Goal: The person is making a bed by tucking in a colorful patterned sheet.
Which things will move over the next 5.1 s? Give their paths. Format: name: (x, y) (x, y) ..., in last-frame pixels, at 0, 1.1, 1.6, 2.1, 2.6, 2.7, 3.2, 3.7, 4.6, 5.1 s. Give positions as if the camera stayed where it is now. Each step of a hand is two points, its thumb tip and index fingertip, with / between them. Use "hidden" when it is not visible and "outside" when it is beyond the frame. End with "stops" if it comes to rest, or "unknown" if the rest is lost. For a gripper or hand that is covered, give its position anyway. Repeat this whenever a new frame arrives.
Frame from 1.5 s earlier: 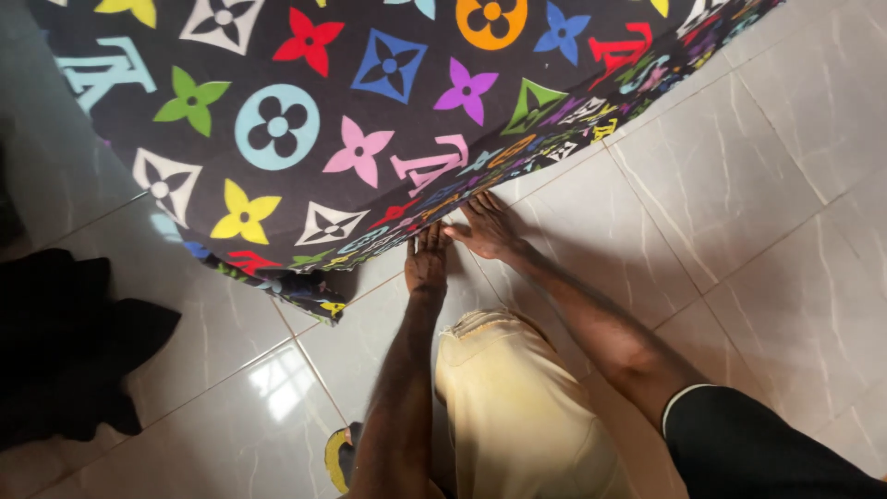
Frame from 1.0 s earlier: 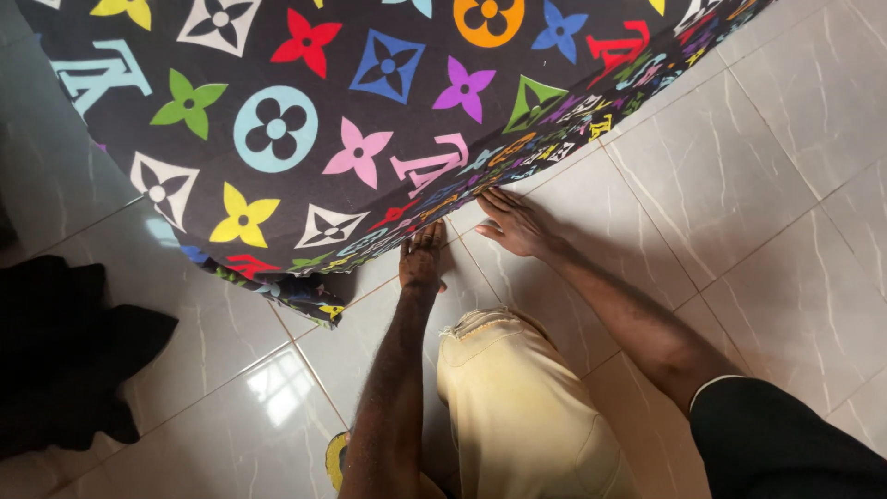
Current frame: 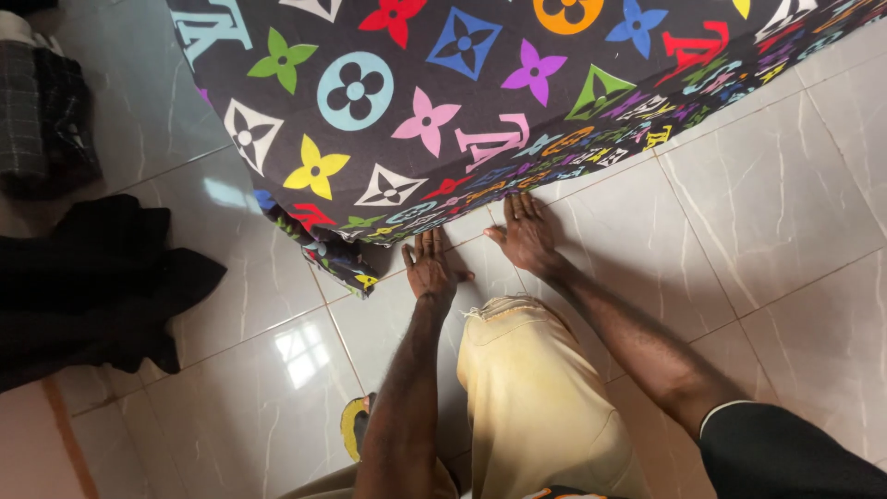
colorful patterned bed sheet: (443, 104) (465, 98) (417, 92) (440, 66) (440, 66) (440, 66) (440, 66) (488, 77) (472, 69) (486, 58)
left hand: (475, 278)/(432, 223) (419, 252)/(400, 231) (466, 268)/(467, 224) (498, 263)/(519, 197) (471, 205)/(491, 168) (472, 205)/(493, 173) (504, 235)/(517, 197) (561, 215)/(564, 178) (568, 209)/(561, 165) (575, 187)/(543, 170)
right hand: (487, 231)/(514, 193) (423, 267)/(432, 225) (531, 236)/(534, 223) (598, 203)/(616, 172) (571, 178)/(590, 145) (574, 178)/(594, 146) (593, 215)/(611, 177) (596, 194)/(595, 161) (580, 194)/(584, 151) (581, 196)/(583, 150)

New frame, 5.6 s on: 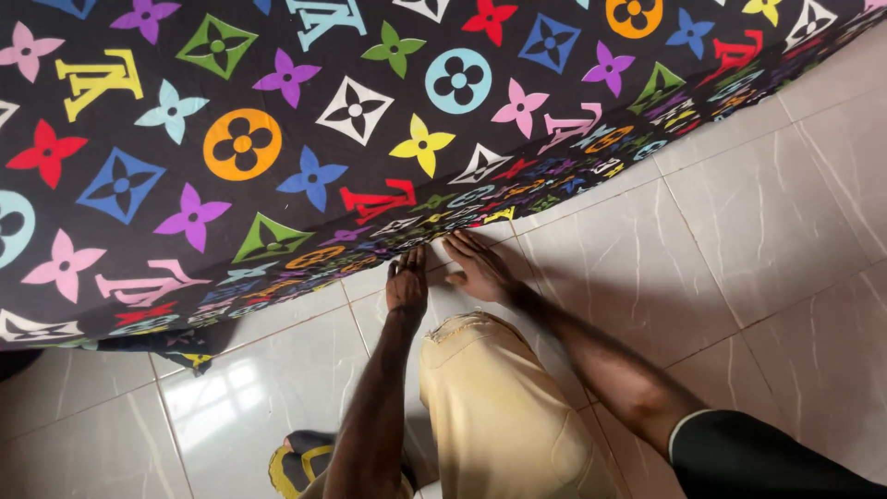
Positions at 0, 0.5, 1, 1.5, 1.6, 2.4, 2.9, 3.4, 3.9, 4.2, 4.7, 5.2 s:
left hand: (421, 273)/(420, 244) (428, 252)/(431, 237) (437, 248)/(432, 234) (468, 255)/(470, 216) (463, 274)/(466, 221) (468, 282)/(471, 227) (461, 277)/(466, 221) (446, 270)/(438, 234) (461, 274)/(440, 228) (458, 259)/(462, 227) (456, 255)/(462, 219) (467, 253)/(485, 219)
right hand: (449, 279)/(447, 237) (481, 250)/(490, 218) (475, 241)/(488, 209) (482, 254)/(487, 211) (500, 248)/(506, 213) (503, 219)/(518, 191) (528, 223)/(542, 189) (517, 217)/(533, 178) (512, 224)/(533, 179) (515, 223)/(536, 180) (513, 223)/(535, 180) (544, 219)/(561, 186)

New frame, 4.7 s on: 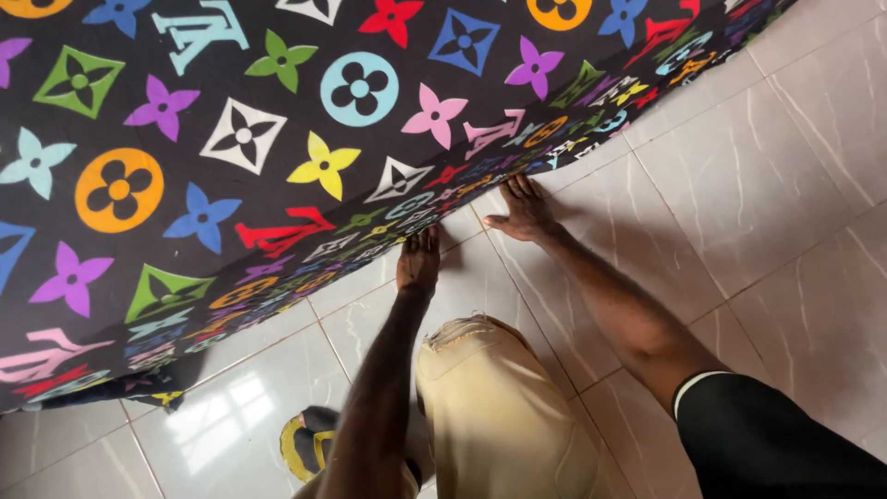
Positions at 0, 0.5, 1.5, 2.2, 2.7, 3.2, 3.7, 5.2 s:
colorful patterned bed sheet: (284, 152) (283, 149) (294, 146) (288, 147) (284, 145) (298, 135) (301, 130) (350, 78)
left hand: (427, 261)/(429, 223) (439, 258)/(453, 221) (435, 259)/(451, 220) (441, 247)/(451, 221) (435, 257)/(447, 221) (436, 250)/(448, 221) (428, 262)/(448, 221) (535, 200)/(545, 175)
right hand: (481, 222)/(500, 174) (511, 215)/(525, 179) (539, 197)/(557, 163) (521, 176)/(539, 138) (547, 171)/(565, 143) (539, 166)/(557, 133) (573, 161)/(587, 135) (606, 146)/(616, 125)

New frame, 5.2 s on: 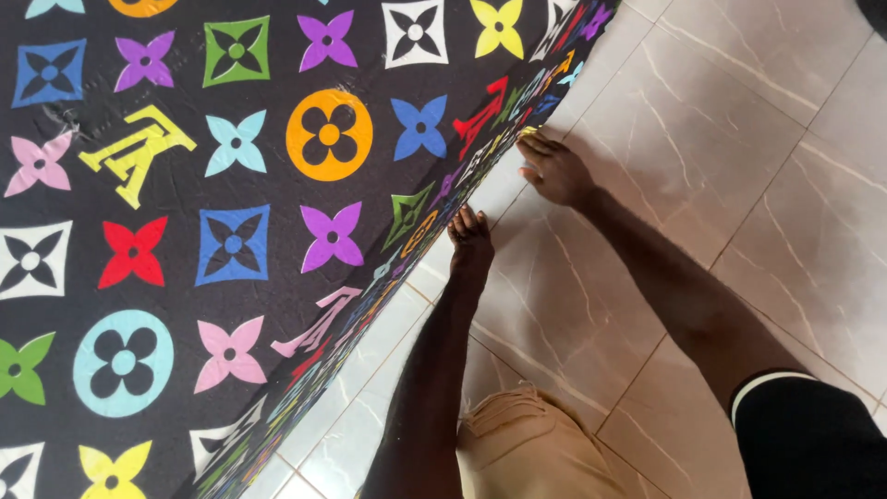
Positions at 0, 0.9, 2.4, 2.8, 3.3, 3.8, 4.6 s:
colorful patterned bed sheet: (236, 208) (235, 186) (227, 187) (223, 179) (216, 170) (225, 180) (230, 180)
right hand: (520, 168)/(522, 143) (531, 137)/(531, 131) (575, 64)/(531, 80) (589, 56)/(561, 76) (587, 41)/(557, 64) (578, 66)/(557, 78) (512, 146)/(514, 131)

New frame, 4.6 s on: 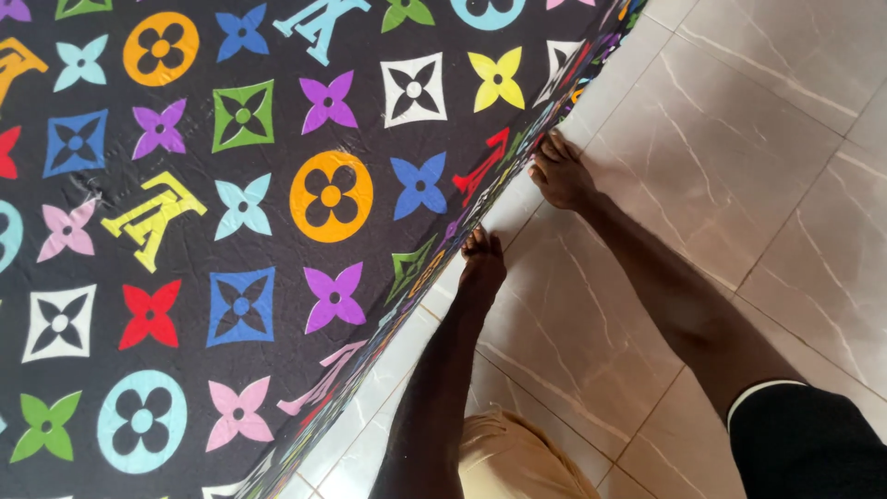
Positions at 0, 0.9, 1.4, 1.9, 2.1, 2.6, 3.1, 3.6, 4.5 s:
colorful patterned bed sheet: (249, 215) (224, 253) (203, 342) (241, 324) (236, 320) (222, 302) (218, 284) (200, 277) (222, 294)
left hand: (491, 261)/(492, 232) (481, 305)/(479, 263) (384, 420)/(355, 401) (363, 469)/(329, 434) (328, 470)/(310, 452) (323, 488)/(277, 480) outside outside outside/(268, 495)
right hand: (528, 171)/(531, 156) (505, 197)/(519, 165) (469, 260)/(481, 240) (400, 372)/(398, 335) (399, 374)/(395, 339) (400, 375)/(396, 338) (400, 376)/(395, 339) (398, 369)/(391, 339) (406, 353)/(406, 321)

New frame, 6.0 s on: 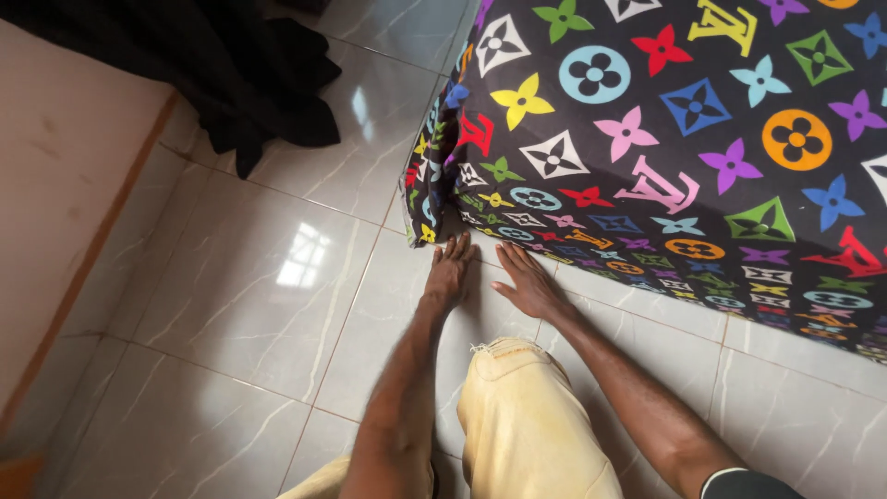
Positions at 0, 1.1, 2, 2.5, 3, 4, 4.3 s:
colorful patterned bed sheet: (672, 159) (642, 142) (682, 132) outside stops
left hand: (454, 279)/(474, 242) (420, 199)/(398, 166) (442, 227)/(424, 185) (567, 33)/(548, 1) outside (714, 71)/(704, 33) (710, 76)/(702, 36)
right hand: (492, 284)/(501, 243) (499, 288)/(501, 253) (498, 288)/(501, 252) (517, 269)/(507, 237) (761, 89)/(777, 76) unknown

